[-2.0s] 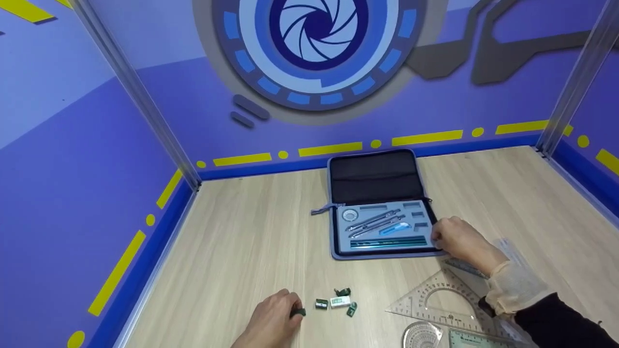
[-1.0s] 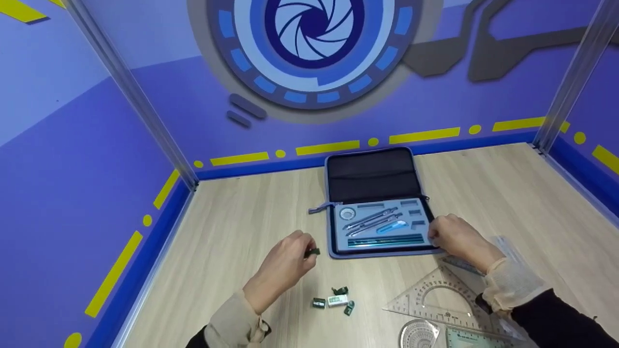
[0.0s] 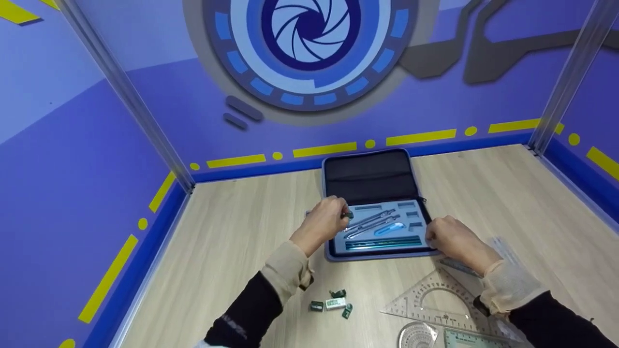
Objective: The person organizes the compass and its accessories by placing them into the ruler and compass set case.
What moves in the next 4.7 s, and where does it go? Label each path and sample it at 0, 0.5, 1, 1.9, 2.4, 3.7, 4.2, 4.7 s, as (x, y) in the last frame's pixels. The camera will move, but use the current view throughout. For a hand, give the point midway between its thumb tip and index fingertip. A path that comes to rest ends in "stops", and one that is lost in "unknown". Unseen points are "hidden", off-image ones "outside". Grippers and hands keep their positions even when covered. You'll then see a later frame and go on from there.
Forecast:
small dark green rectangular accessory: (348, 215) (357, 205) (360, 206) stops
left hand: (349, 220) (358, 210) (359, 209) (362, 211) (355, 204) (319, 303) (317, 311) (322, 313)

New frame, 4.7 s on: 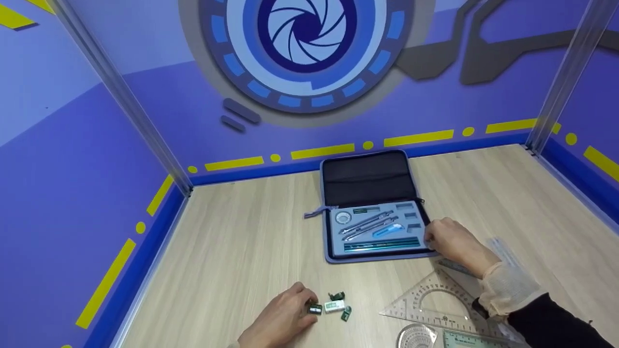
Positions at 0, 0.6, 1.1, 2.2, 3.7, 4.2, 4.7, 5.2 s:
green pencil sharpener: (315, 309) (312, 310) (306, 269) (356, 231) (410, 212) stops
left hand: (321, 315) (318, 315) (314, 275) (362, 235) (409, 215) (411, 216) (410, 216) (400, 212)

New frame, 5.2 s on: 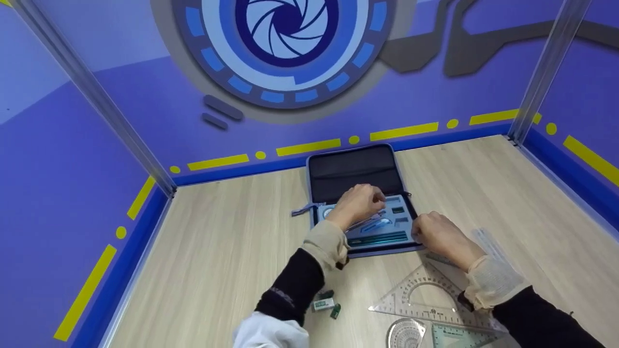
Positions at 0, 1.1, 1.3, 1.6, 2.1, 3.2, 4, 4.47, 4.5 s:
green L-shaped compass attachment: (327, 294) (327, 294) (327, 294) (327, 294) (327, 292) (329, 278) (332, 265) (343, 251) (345, 249)
left hand: (387, 206) (318, 285) (316, 293) (320, 294) (329, 293) (331, 281) (344, 271) (357, 256) (358, 254)

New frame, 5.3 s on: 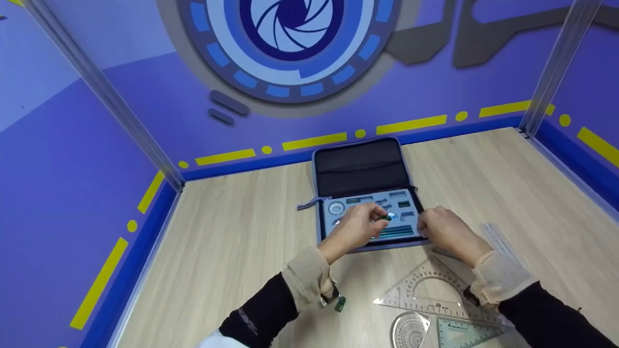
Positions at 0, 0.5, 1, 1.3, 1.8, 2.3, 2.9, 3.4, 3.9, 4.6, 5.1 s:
green L-shaped compass attachment: (385, 218) (399, 212) (408, 213) (411, 213) (410, 213) stops
left hand: (391, 224) (403, 214) (409, 213) (412, 213) (410, 212) (407, 214) (378, 222) (342, 254) (336, 287) (336, 301) (335, 300)

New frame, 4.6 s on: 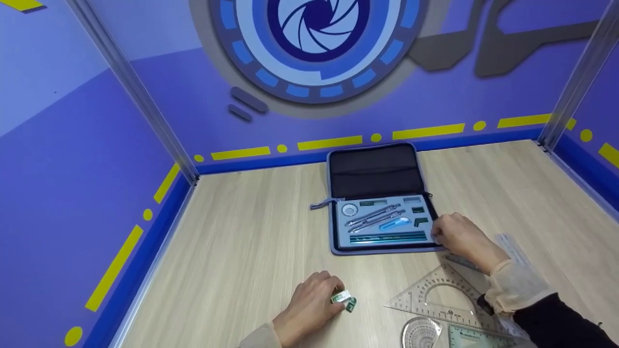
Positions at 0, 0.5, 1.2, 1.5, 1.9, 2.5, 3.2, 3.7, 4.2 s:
white eraser with green print: (341, 297) (341, 296) (338, 287) (339, 278) (345, 260) (374, 233) (405, 205) (417, 197) (417, 197)
left hand: (346, 301) (345, 301) (341, 293) (344, 284) (349, 267) (378, 237) (406, 209) (417, 202) (416, 201)

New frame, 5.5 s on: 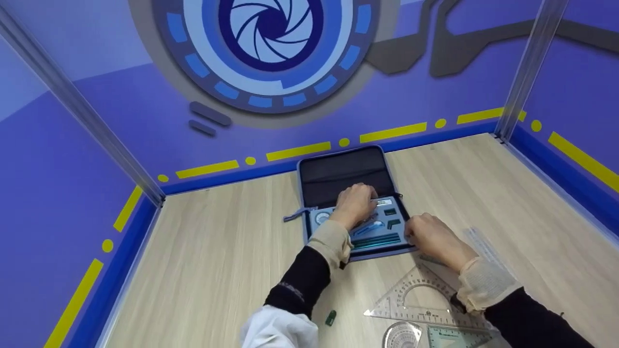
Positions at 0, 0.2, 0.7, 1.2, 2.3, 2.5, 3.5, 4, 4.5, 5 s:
small translucent green cap-like accessory: (331, 318) (331, 318) (331, 318) (331, 318) (331, 315) (333, 316) (333, 278) (338, 247) (351, 221) (356, 202)
left hand: (379, 203) (373, 208) (346, 247) (330, 291) (336, 320) (334, 323) (334, 283) (346, 251) (355, 227) (359, 205)

